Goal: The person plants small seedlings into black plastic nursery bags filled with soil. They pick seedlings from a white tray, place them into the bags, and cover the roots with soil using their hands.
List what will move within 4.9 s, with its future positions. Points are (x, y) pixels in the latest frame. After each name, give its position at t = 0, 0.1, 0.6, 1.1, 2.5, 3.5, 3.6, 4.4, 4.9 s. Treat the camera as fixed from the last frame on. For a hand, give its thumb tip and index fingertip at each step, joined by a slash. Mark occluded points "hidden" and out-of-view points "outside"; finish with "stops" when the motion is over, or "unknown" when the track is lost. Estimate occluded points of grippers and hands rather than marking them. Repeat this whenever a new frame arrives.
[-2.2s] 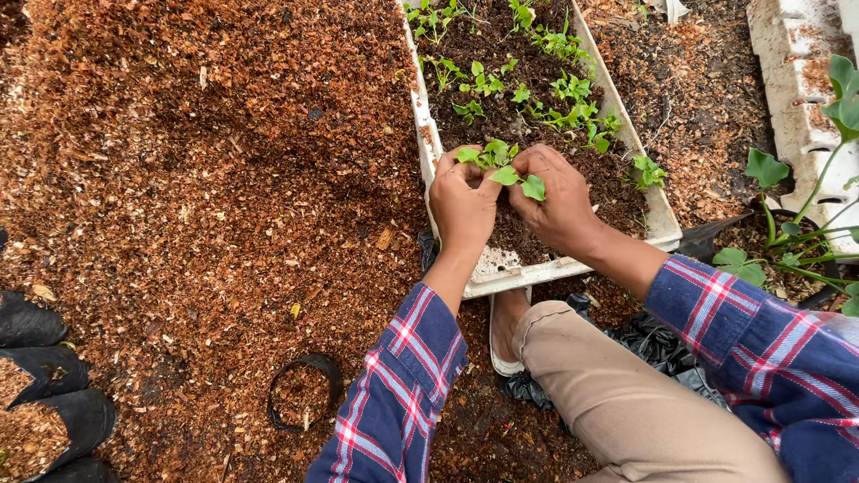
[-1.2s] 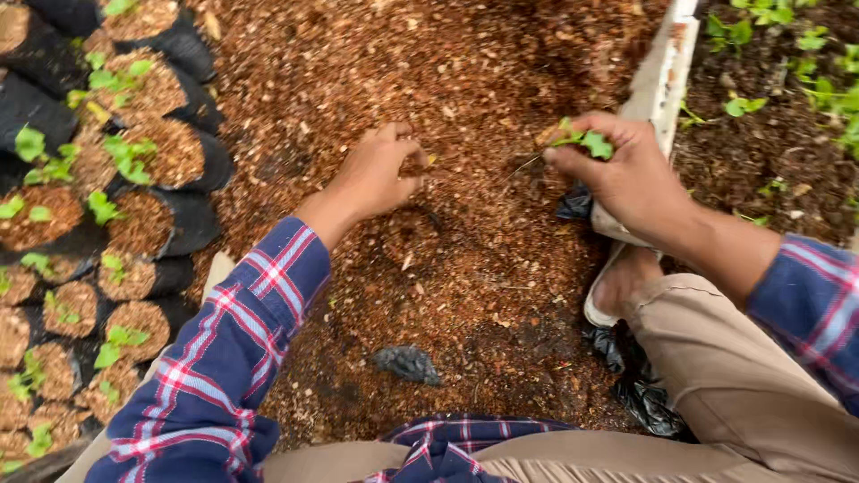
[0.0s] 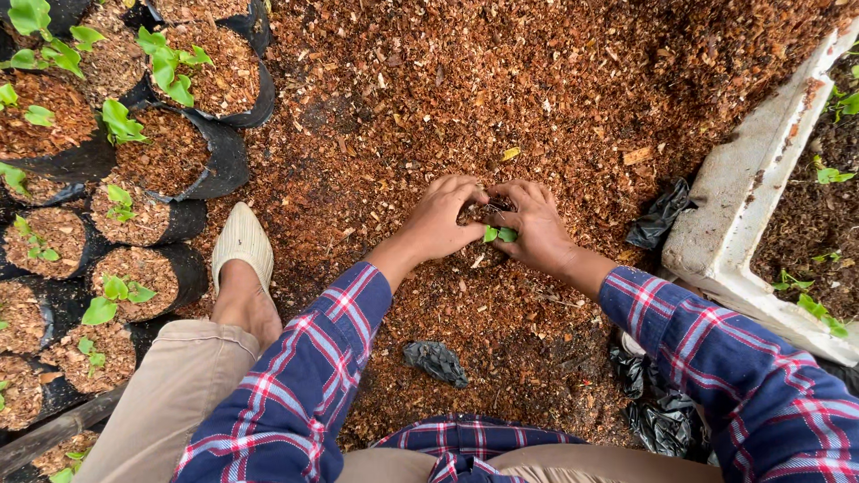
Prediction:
small green seedling: (499, 233) (497, 236) (494, 235) (495, 254) (508, 249) (511, 269) stops
left hand: (483, 228)/(483, 206) (505, 218)/(502, 205) (390, 219)/(388, 229) (429, 247)/(438, 209) (494, 237)/(509, 232) (462, 243)/(475, 188) (472, 247)/(489, 205) (468, 248)/(472, 237) (441, 243)/(449, 207)
right hand: (494, 241)/(491, 226) (493, 239)/(498, 234) (490, 238)/(491, 231) (618, 0)/outside (545, 218)/(522, 182) (513, 233)/(507, 219) (551, 221)/(543, 199) (507, 238)/(497, 223) (540, 252)/(526, 232)

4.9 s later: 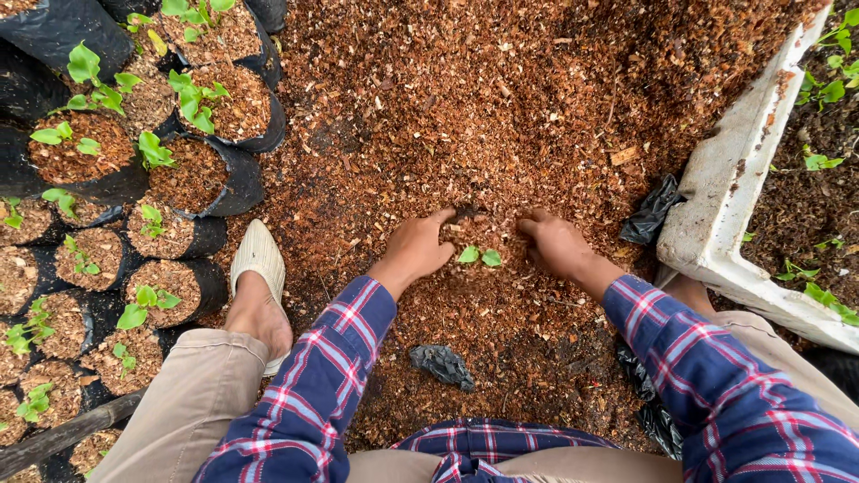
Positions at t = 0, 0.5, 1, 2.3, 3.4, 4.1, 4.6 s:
black plastic nursery bag: (478, 236) (472, 232) (471, 231) (468, 242) outside outside hidden
small green seedling: (479, 256) (479, 256) (479, 256) (451, 261) hidden outside hidden
left hand: (440, 247)/(445, 213) (449, 246)/(458, 231) (461, 252)/(453, 226) (453, 262)/(431, 233) outside outside outside
right hand: (536, 252)/(521, 234) (493, 233)/(487, 231) (487, 248)/(486, 234) (490, 246)/(482, 209) (449, 203)/(438, 203) (446, 217)/(442, 219) (481, 310)/(411, 311)

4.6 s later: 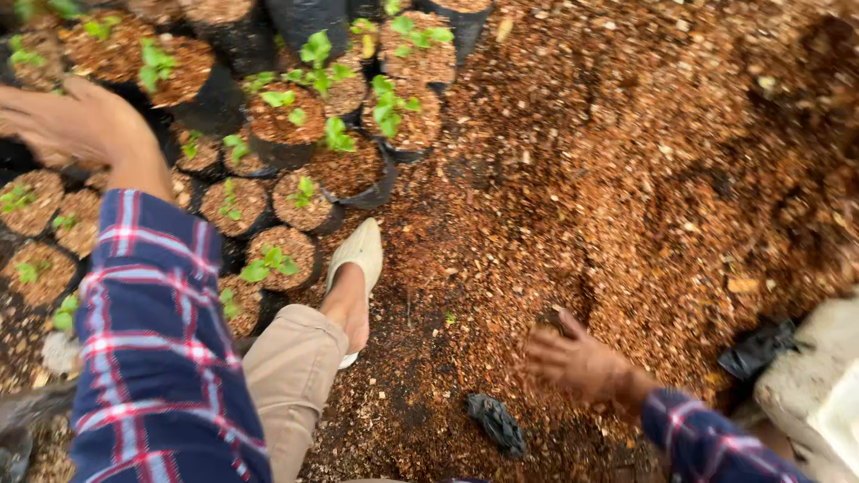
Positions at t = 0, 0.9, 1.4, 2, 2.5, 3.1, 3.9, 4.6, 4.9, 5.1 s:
black plastic nursery bag: (757, 347) (757, 347) (710, 361) (623, 319) (580, 328) (565, 339) (514, 289) (606, 327) (562, 316) (561, 313)
left hand: (63, 86)/outside (673, 300)/(687, 292) (710, 378)/(720, 335) (624, 316)/(633, 328) (569, 326)/(579, 307) (574, 337)/(573, 299) (566, 320)/(582, 294) (601, 352)/(610, 304) (565, 329)/(566, 291) (546, 333)/(576, 299)
right hand: (569, 385)/(515, 365) outside (771, 333)/(763, 334) (690, 321)/(689, 318) (628, 261)/(643, 207) (614, 339)/(614, 307) (549, 321)/(546, 310) (641, 294)/(654, 254) (599, 331)/(600, 300) (573, 339)/(542, 325)

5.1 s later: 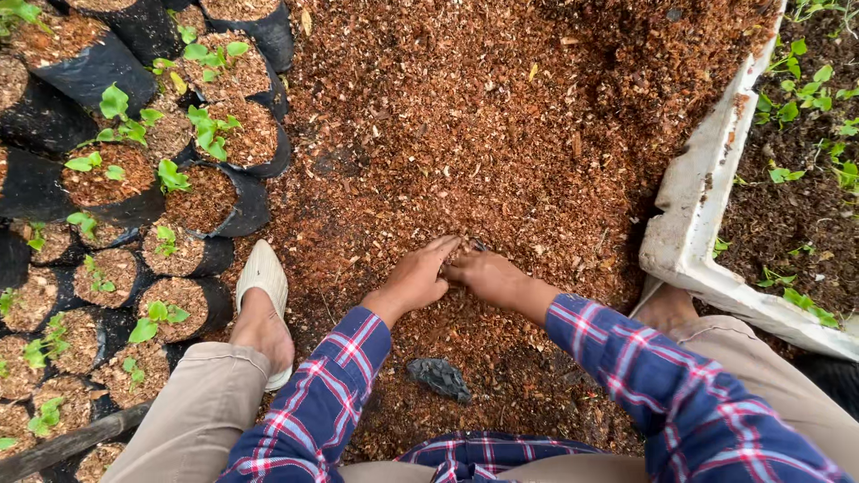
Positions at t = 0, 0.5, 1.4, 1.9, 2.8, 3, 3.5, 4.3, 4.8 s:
black plastic nursery bag: (463, 258) (459, 260) (472, 262) (479, 256) (471, 276) (470, 270) (454, 252) (452, 249) (461, 251)
left hand: (435, 279)/(454, 239) (448, 288)/(433, 256) (467, 291)/(445, 268) (457, 267)/(457, 257) (437, 284)/(457, 264) (437, 289)/(448, 258) (457, 275)/(442, 254) (438, 269)/(435, 268) (454, 273)/(428, 245)
right hand: (474, 276)/(446, 275) (482, 271)/(478, 243) (497, 238)/(488, 235) (480, 292)/(480, 294) (493, 255)/(480, 233) (464, 269)/(460, 242) (476, 268)/(466, 256) (465, 263)/(454, 265) (486, 264)/(483, 243)

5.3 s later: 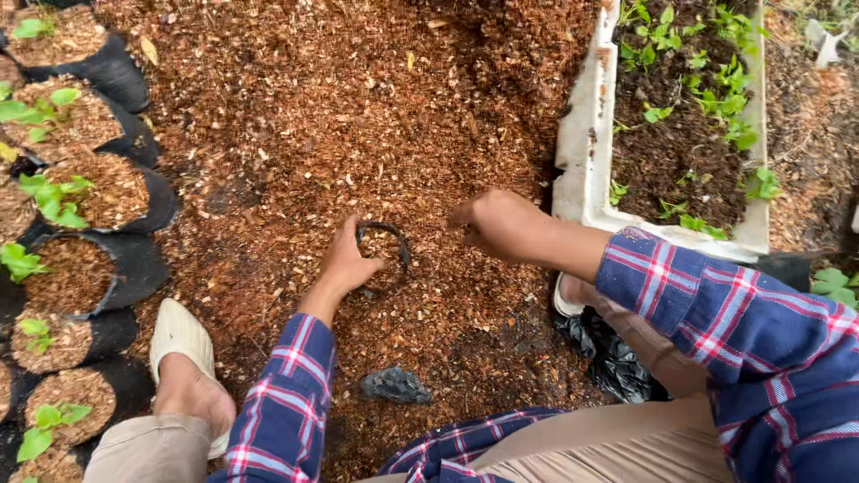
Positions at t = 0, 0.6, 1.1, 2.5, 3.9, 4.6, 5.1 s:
black plastic nursery bag: (381, 256) (381, 265) (402, 252) (402, 252) (373, 259) (384, 263) (384, 263)
small green seedling: hidden hidden hidden (663, 100) (372, 269) (382, 263) (402, 296)
left hand: (383, 270)/(358, 218) (385, 216)/(392, 220) (379, 350)/(389, 357) (626, 181)/(600, 127) (360, 283)/(363, 236) (366, 259)/(375, 245) (388, 290)/(390, 291)
right hand: (465, 238)/(461, 232) (401, 263)/(407, 260) (483, 193)/(470, 184) (654, 120)/(644, 115) (382, 267)/(374, 251) (401, 195)/(378, 169) (368, 238)/(355, 212)

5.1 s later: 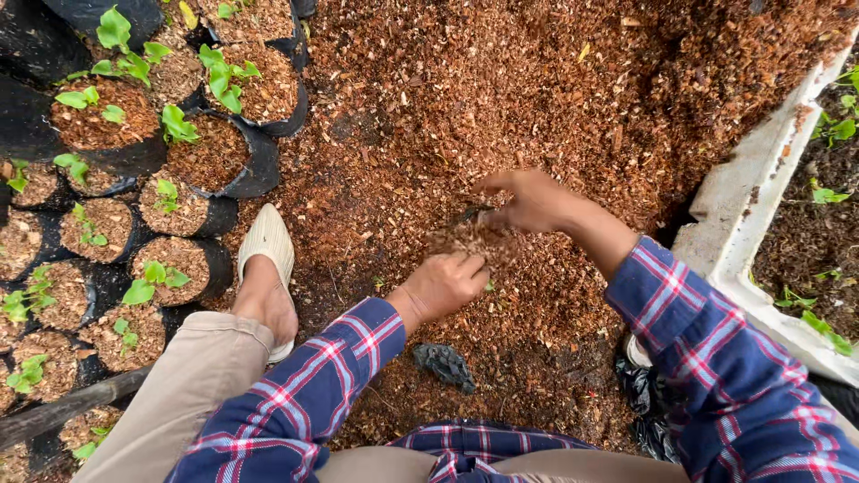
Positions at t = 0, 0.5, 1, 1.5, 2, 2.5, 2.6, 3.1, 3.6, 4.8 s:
black plastic nursery bag: (476, 241) (476, 241) (484, 237) (492, 250) (492, 250) (492, 250) (488, 242) (482, 241) (477, 243) (484, 246)
small green seedling: (489, 284) (489, 228) (487, 240) (493, 244) (508, 238) (494, 219) (486, 229) (481, 240) (481, 240) (487, 236)
left hand: (481, 274)/(480, 275) (475, 240)/(486, 230) (462, 231)/(483, 202) (478, 240)/(490, 231) (499, 232)/(512, 231) (487, 228)/(496, 205) (481, 246)/(492, 204) (462, 255)/(468, 223) (450, 251)/(456, 203) (463, 245)/(440, 229)
right hand: (488, 218)/(479, 188) (529, 278)/(512, 249) (500, 250)/(499, 233) (538, 269)/(527, 246) (523, 220)/(511, 200) (505, 259)/(502, 230) (491, 255)/(497, 237) (496, 252)/(494, 234) (497, 258)/(487, 223) (519, 244)/(507, 207)

